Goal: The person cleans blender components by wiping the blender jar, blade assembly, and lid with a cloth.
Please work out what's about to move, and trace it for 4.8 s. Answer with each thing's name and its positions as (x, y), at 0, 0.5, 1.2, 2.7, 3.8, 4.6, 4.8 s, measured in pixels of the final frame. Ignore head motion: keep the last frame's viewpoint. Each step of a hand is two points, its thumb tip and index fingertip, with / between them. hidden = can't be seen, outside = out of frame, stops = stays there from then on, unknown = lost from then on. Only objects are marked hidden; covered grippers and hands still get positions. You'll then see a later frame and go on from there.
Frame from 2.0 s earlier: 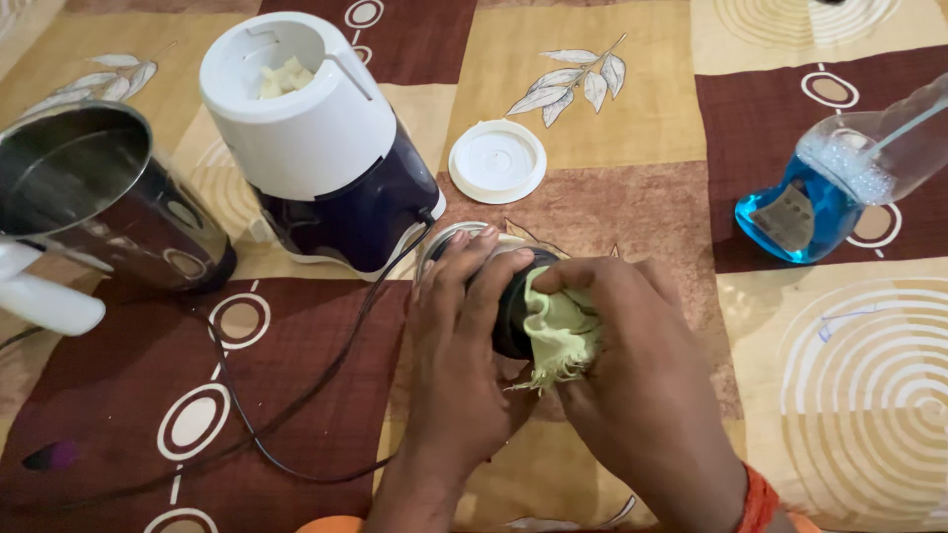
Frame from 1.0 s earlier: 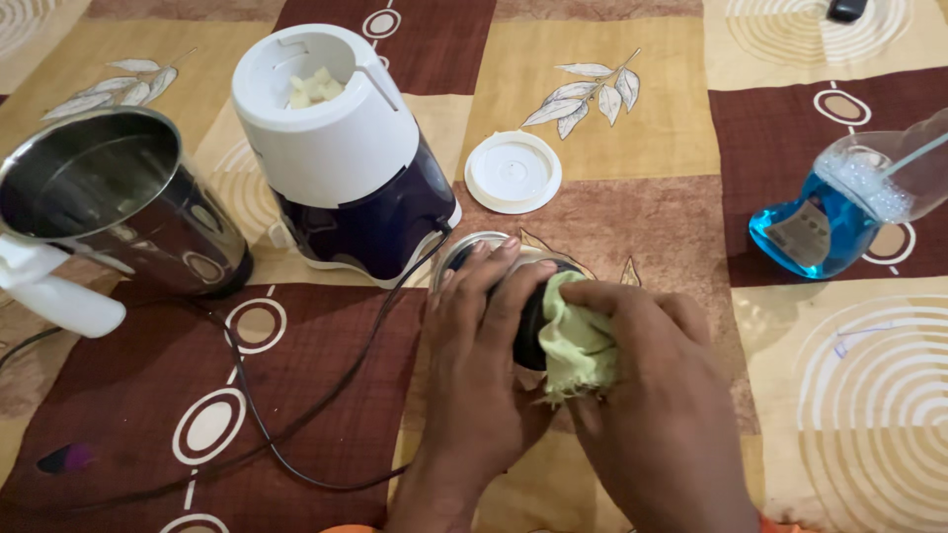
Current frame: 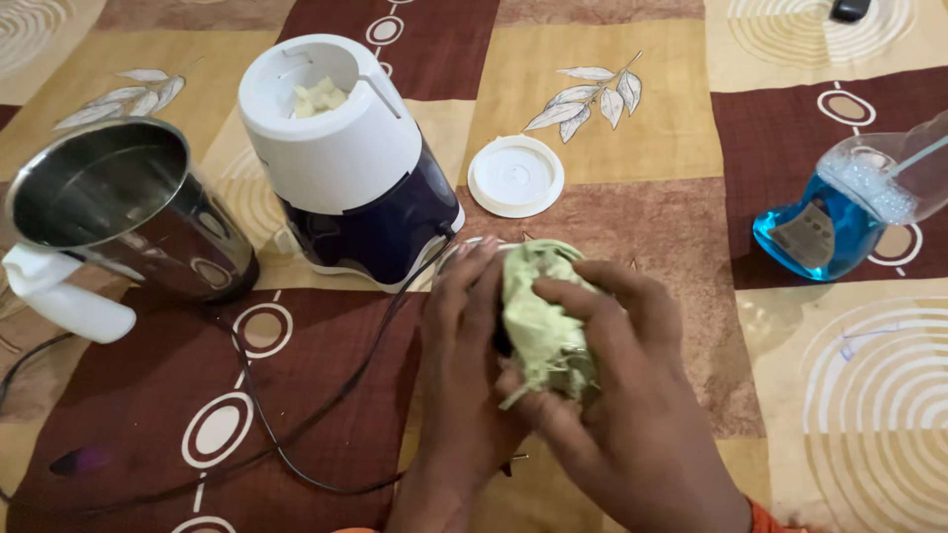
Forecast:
light green cloth: (542, 318) (577, 380) (570, 346) (600, 329) (607, 302) (628, 335) (526, 393)
small steel blender jar with black base: (499, 296) (528, 296) (517, 294) (524, 297) (536, 291) (542, 296) (509, 285)
left hand: (560, 353)/(495, 253) (574, 359)/(521, 255) (568, 365)/(541, 272) (587, 357)/(529, 255) (579, 355)/(554, 268) (519, 353)/(523, 257) (549, 315)/(453, 240)
right hand: (532, 397)/(552, 288) (578, 413)/(562, 355) (565, 406)/(567, 321) (589, 369)/(594, 296) (619, 351)/(599, 284) (667, 312)/(615, 312) (536, 344)/(514, 329)

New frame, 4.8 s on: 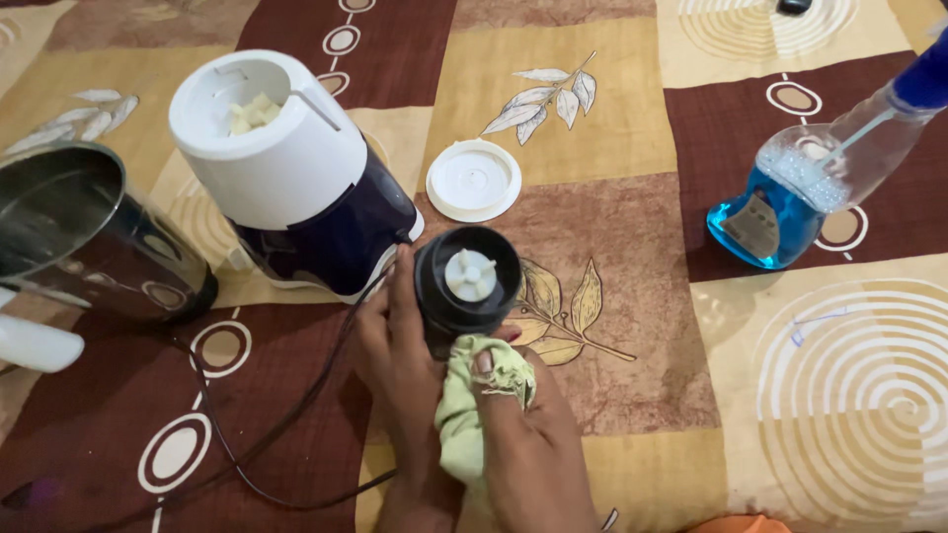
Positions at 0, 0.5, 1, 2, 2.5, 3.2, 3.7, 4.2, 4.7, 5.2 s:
light green cloth: (477, 397) (480, 322) (593, 275) (588, 273) (650, 254) (576, 264) (561, 273) (549, 264) (444, 332) (564, 261)
small steel blender jar with black base: (462, 290) (470, 275) (444, 290) (488, 239) (519, 205) (555, 177) (658, 182) stops
round white lid: (474, 181) (474, 181) (474, 181) (474, 181) (474, 181) (474, 181) (460, 210) (459, 320) (472, 272) (487, 315)
left hand: (502, 318)/(400, 250) (502, 332)/(416, 258) (486, 327)/(380, 261) (538, 316)/(415, 229) (503, 265)/(469, 231) (477, 267)/(473, 210) (495, 253)/(495, 243) (400, 297)/(432, 262) (392, 286)/(460, 267) (461, 299)/(490, 271)
right hand: (482, 348)/(466, 334) (497, 342)/(505, 300) (581, 291)/(576, 251) (537, 309)/(571, 234) (623, 248)/(641, 221) (547, 279)/(578, 199) (539, 290)/(555, 220) (537, 287)/(565, 217) (455, 368)/(423, 318) (542, 273)/(543, 231)

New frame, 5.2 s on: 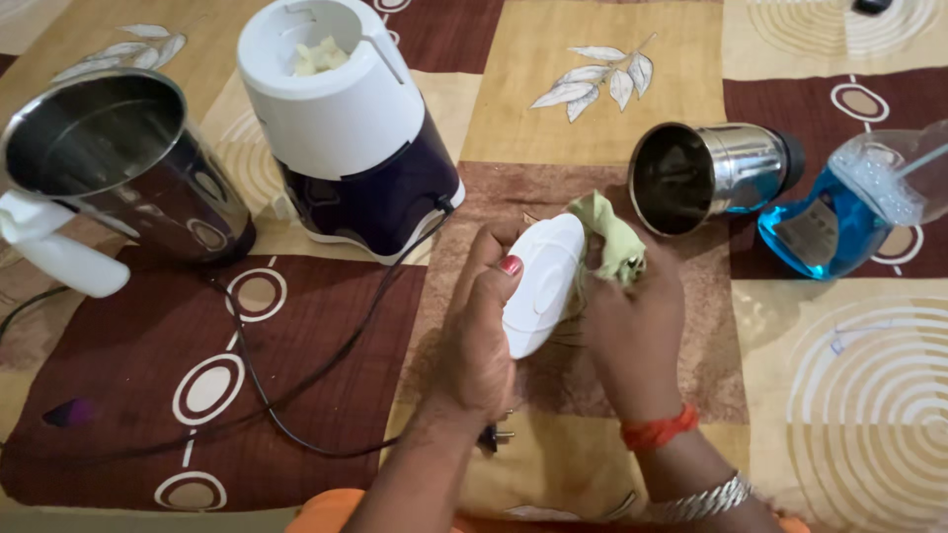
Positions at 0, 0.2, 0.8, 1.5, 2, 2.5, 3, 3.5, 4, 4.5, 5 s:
light green cloth: (612, 241) (601, 237) (498, 273) (463, 339) (516, 289) (518, 263) (522, 270) (536, 263) (558, 257) (514, 276) (521, 301)
round white lid: (541, 284) (540, 274) (450, 252) (458, 253) (499, 266) (511, 283) (532, 275) (529, 280) (533, 280) (518, 261) (514, 268)
left hand: (508, 268)/(538, 243) (505, 248)/(533, 230) (376, 208)/(452, 176) (374, 210)/(451, 187) (476, 253)/(483, 220) (460, 243)/(499, 242) (481, 263)/(509, 242) (479, 264)/(515, 223) (494, 265)/(520, 231) (473, 242)/(516, 229) (462, 234)/(497, 223)
right hand: (587, 251)/(593, 208) (587, 246)/(575, 212) (512, 323)/(487, 261) (508, 369)/(451, 329) (535, 322)/(505, 263) (531, 292)/(523, 241) (539, 306)/(533, 254) (544, 296)/(540, 241) (553, 276)/(564, 234) (529, 314)/(523, 266) (552, 331)/(515, 276)

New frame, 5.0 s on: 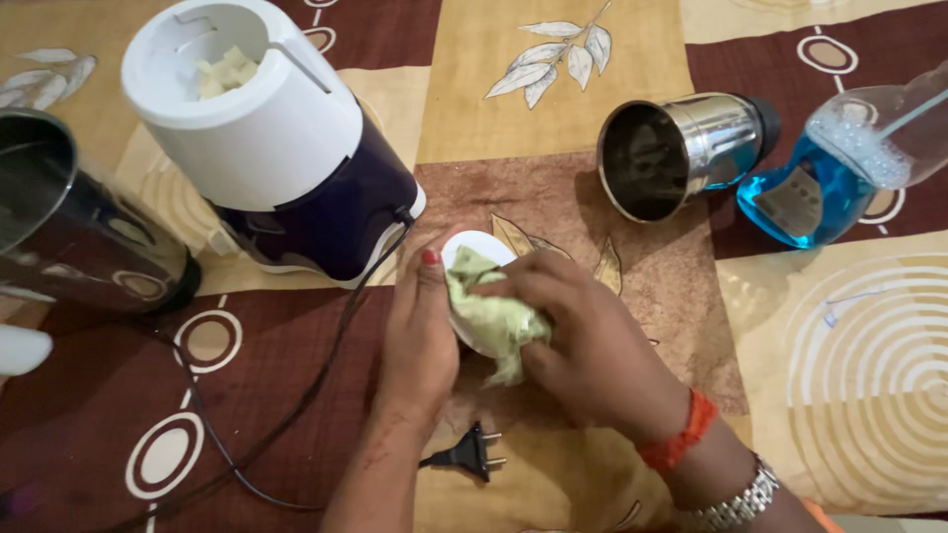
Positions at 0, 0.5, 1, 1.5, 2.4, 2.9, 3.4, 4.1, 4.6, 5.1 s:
light green cloth: (496, 314) (516, 261) (491, 276) (516, 253) (507, 265) (521, 267) (492, 277) (519, 263) (528, 261) (530, 258)
round white lid: (481, 284) (457, 256) (463, 253) (482, 280) (457, 258) (470, 258) (468, 284) (487, 299) (492, 293) (493, 290)
left hand: (422, 250)/(462, 229) (501, 274)/(465, 213) (473, 262)/(468, 266) (490, 270)/(498, 257) (470, 266)/(458, 259) (531, 297)/(473, 254) (435, 259)/(430, 214) (462, 289)/(486, 216) (476, 290)/(488, 214) (480, 250)/(486, 230)
right hand: (533, 343)/(486, 288) (528, 292)/(507, 243) (478, 345)/(496, 268) (543, 250)/(523, 234) (522, 263)/(507, 233) (525, 273)/(508, 225) (495, 318)/(483, 250) (508, 297)/(507, 229) (520, 295)/(510, 233) (515, 286)/(517, 231)

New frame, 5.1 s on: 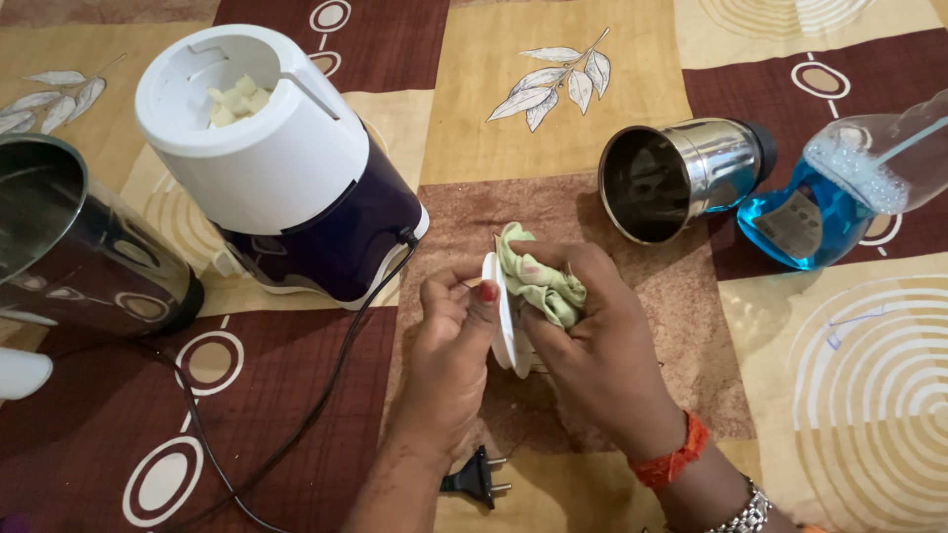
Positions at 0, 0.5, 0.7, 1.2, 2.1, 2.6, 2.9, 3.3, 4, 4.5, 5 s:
light green cloth: (539, 280) (528, 292) (516, 327) (545, 283) (542, 281) (537, 275) (545, 296) (527, 319) (528, 325) (530, 295) (538, 289)
left hand: (490, 272)/(495, 251) (470, 277)/(526, 281) (448, 275)/(502, 280) (479, 282)/(534, 295) (475, 282)/(526, 293) (478, 280)/(522, 307) (468, 277)/(519, 292) (452, 275)/(505, 290) (446, 272)/(497, 290) (460, 277)/(510, 298) (476, 278)/(525, 298)
right hand: (525, 308)/(527, 253) (520, 325)/(501, 273) (515, 366)/(487, 317) (533, 312)/(524, 264) (533, 313)/(526, 268) (532, 307)/(524, 252) (536, 313)/(537, 273) (525, 346)/(504, 298) (523, 353)/(508, 324) (534, 330)/(511, 271) (530, 319)/(515, 267)

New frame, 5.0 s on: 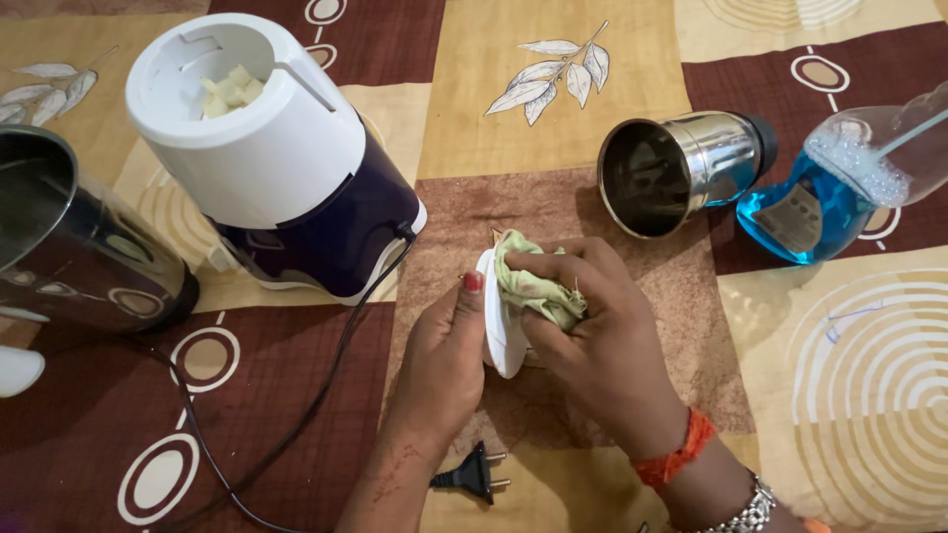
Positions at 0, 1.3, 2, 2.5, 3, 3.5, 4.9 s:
light green cloth: (538, 283) (524, 316) (531, 301) (530, 296) (524, 322) (514, 307) (536, 339)
round white lid: (502, 312) (501, 301) (499, 304) (479, 293) (463, 288) (473, 288) (485, 301)
left hand: (475, 272)/(524, 292) (462, 271)/(514, 288) (464, 273)/(516, 286) (411, 262)/(462, 249) (398, 264)/(438, 253) (423, 263)/(464, 254) (434, 263)/(476, 269)
right hand: (530, 314)/(514, 261) (520, 350)/(495, 314) (531, 338)/(503, 292) (522, 327)/(510, 285) (512, 352)/(508, 322) (511, 337)/(489, 284) (526, 340)/(523, 327)

